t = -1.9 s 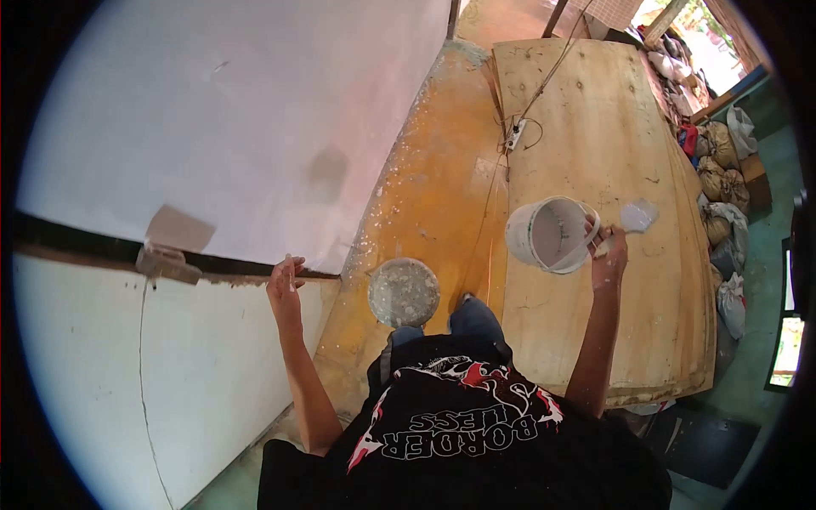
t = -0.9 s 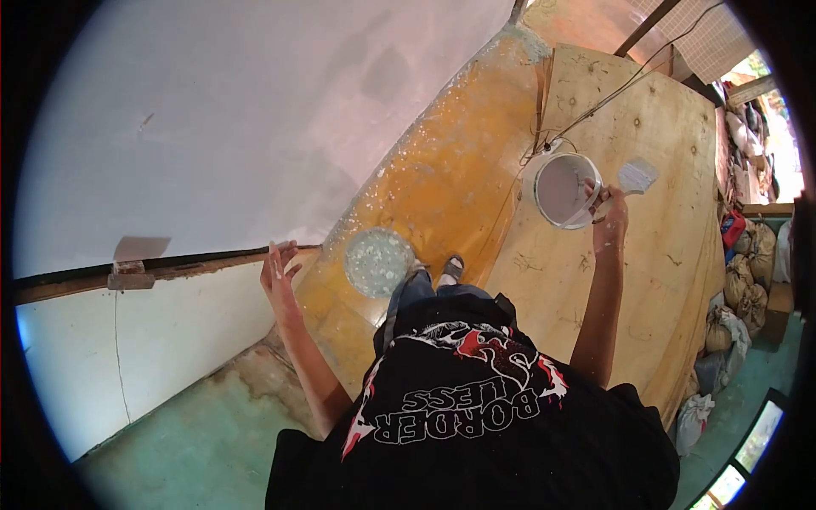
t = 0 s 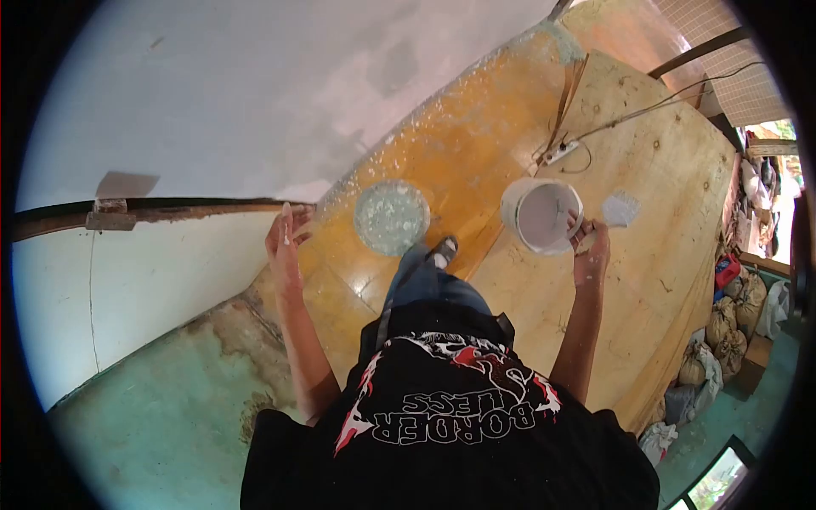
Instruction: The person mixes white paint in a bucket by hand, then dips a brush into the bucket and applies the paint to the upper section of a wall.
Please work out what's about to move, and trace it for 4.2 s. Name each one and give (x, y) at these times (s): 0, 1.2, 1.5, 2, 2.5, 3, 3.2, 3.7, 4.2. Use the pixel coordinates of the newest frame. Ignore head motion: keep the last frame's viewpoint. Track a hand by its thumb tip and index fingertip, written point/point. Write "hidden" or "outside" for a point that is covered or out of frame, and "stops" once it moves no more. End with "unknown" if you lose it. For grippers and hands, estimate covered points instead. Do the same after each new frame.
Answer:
white paint pail with handle: (542, 215) (493, 278) (511, 325) (511, 316) (489, 264) (492, 205) (523, 153) outside hidden
wide paintbrush: (615, 214) (598, 324) (630, 390) (602, 359) (606, 299) (601, 227) (614, 160) hidden hidden
left hand: (283, 210)/(300, 209) (194, 293)/(207, 287) (177, 270)/(190, 262) (181, 229)/(197, 222) (210, 215)/(224, 213) (229, 145)/(246, 146) outside unknown
right hand: (598, 218)/(590, 229) (591, 305)/(577, 308) (621, 372)/(605, 375) (588, 345)/(576, 347) (585, 284)/(570, 292) (584, 216)/(570, 221) (594, 162)/(581, 167) outside unknown

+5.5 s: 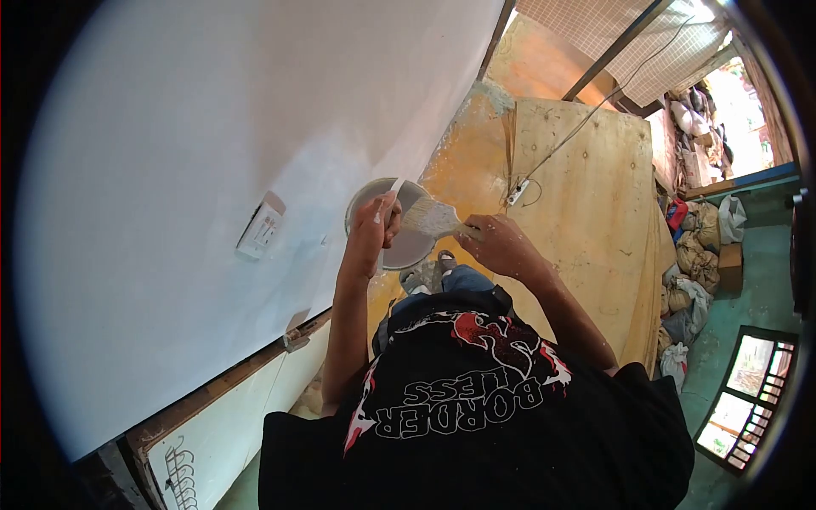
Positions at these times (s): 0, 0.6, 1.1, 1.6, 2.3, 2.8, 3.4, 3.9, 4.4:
white paint pail with handle: (391, 223) (404, 239) (413, 231) (414, 235) (418, 245) (429, 220) (455, 188) (454, 186) (443, 198)
wide paintbrush: (440, 222) (418, 219) hidden hidden hidden hidden (463, 198) (474, 183) (471, 196)
left hand: (390, 192)/(398, 213) (402, 183)/(419, 211) (414, 154)/(438, 200) (426, 147)/(442, 200) (451, 172)/(447, 225) (447, 143)/(457, 188) (432, 145)/(450, 170) (408, 146)/(431, 165) (400, 161)/(423, 179)
right hand: (459, 237)/(470, 237) (427, 236)/(422, 221) (406, 229)/(395, 218) (398, 217)/(392, 202) (424, 227)/(417, 218) (426, 216)/(416, 207) (486, 205)/(477, 195) (512, 195)/(500, 182) (508, 205)/(495, 194)

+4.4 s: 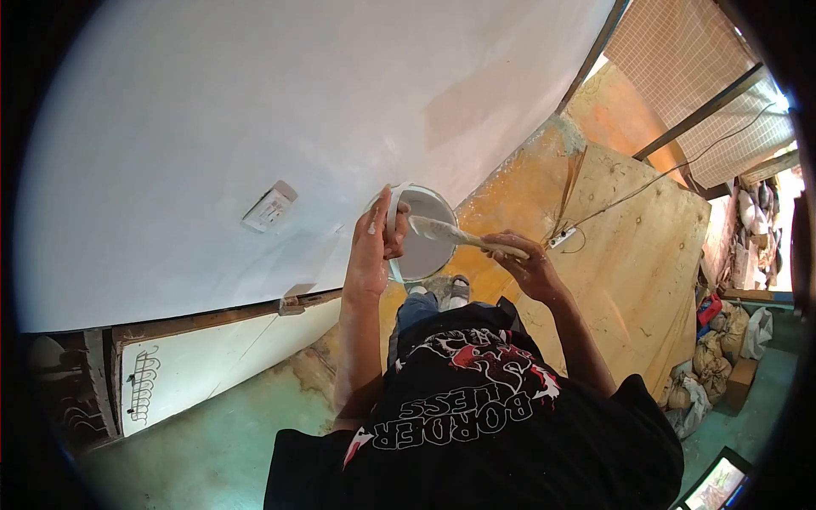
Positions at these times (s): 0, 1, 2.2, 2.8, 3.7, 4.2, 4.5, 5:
white paint pail with handle: (414, 233) (414, 234) (421, 238) (409, 234) (405, 244) (360, 261) (331, 274) (294, 287)
wide paintbrush: (456, 236) (466, 236) (465, 237) (455, 241) (454, 257) (426, 263) (409, 262) (368, 268)
left hand: (381, 189)/(403, 210) (381, 192)/(407, 212) (395, 194)/(415, 216) (385, 193)/(403, 213) (382, 208)/(400, 228) (352, 222)/(373, 240) (325, 233)/(347, 248) (279, 243)/(306, 255)
right hand: (491, 257)/(483, 241) (510, 256)/(497, 243) (493, 256)/(493, 247) (483, 259)/(482, 248) (481, 274)/(481, 264) (452, 280)/(456, 271) (433, 278)/(440, 275) (397, 285)/(402, 270)

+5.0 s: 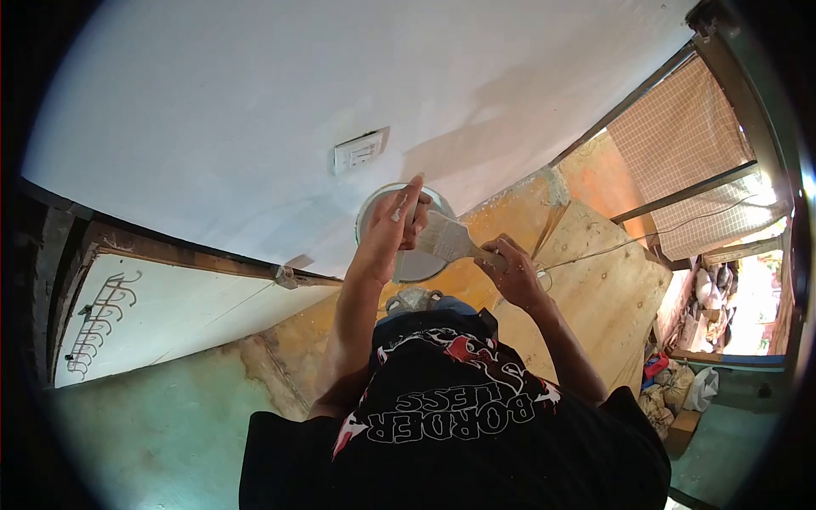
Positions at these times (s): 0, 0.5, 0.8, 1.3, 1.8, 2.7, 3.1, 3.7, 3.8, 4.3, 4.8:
white paint pail with handle: (405, 232) (385, 230) (377, 231) (372, 231) (376, 233) (384, 232) (386, 232) (396, 235) (396, 232) (401, 237) (370, 289)
wide paintbrush: (453, 241) (442, 234) (436, 234) (428, 238) (432, 235) (435, 246) (435, 245) (443, 241) (443, 236) (461, 215) (525, 14)
left hand: (417, 179)/(429, 203) (392, 178)/(408, 200) (383, 180)/(401, 201) (369, 175)/(391, 201) (370, 178)/(390, 202) (379, 180)/(397, 205) (381, 177)/(398, 203) (388, 185)/(404, 202) (388, 184)/(404, 200) (378, 198)/(393, 207) (327, 280)/(340, 273)
right hand: (481, 261)/(487, 249) (468, 261)/(476, 255) (459, 262)/(467, 256) (457, 257)/(466, 251) (458, 257)/(468, 252) (462, 261)/(471, 259) (462, 259)/(471, 256) (471, 255)/(480, 253) (470, 254)/(481, 251) (490, 234)/(494, 234) (590, 72)/(576, 81)

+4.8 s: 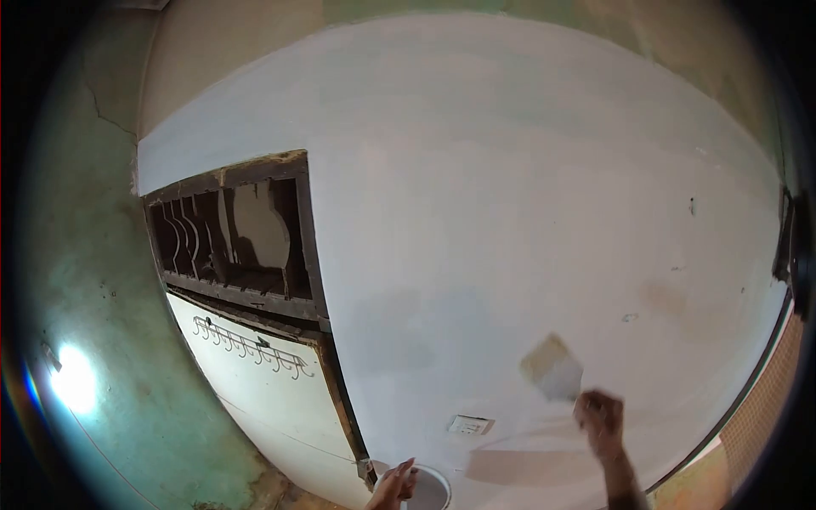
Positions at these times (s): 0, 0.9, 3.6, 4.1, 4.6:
white paint pail with handle: (421, 491) (315, 486) (319, 474) (323, 477) (327, 481)
wide paintbrush: (556, 372) (306, 38) (658, 97) (531, 60) (379, 59)
left hand: (404, 469)/(412, 473) (303, 482)/(310, 470) (301, 458)/(316, 458) unknown
right hand: (580, 402)/(575, 407) (323, 20)/(352, 12) (671, 82)/(683, 78) unknown

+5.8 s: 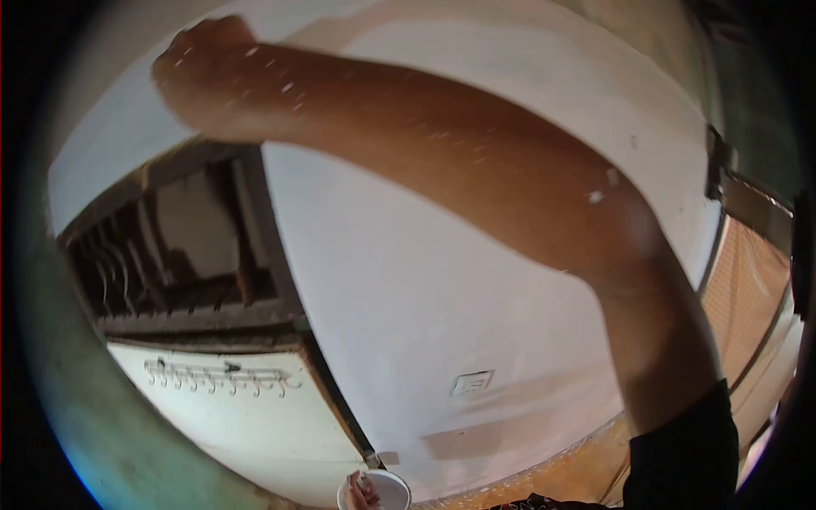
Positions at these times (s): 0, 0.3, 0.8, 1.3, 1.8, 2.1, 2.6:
white paint pail with handle: (376, 492) (398, 478) (405, 472) (414, 476) (416, 464) (415, 467) (405, 479)
wide paintbrush: (407, 41) (424, 53) (586, 84) (304, 105) (652, 128) (545, 60) (226, 100)
left hand: (353, 473)/(362, 482) (370, 465)/(376, 463) (385, 461)/(384, 449) (383, 458)/(392, 459) (399, 451)/(399, 443) (392, 451)/(404, 447) (382, 459)/(391, 458)
right hand: (220, 68)/(234, 53) (459, 49)/(464, 39) (620, 79)/(627, 69) (384, 94)/(399, 74) (661, 117)/(668, 112) (572, 50)/(577, 39) (263, 59)/(271, 41)

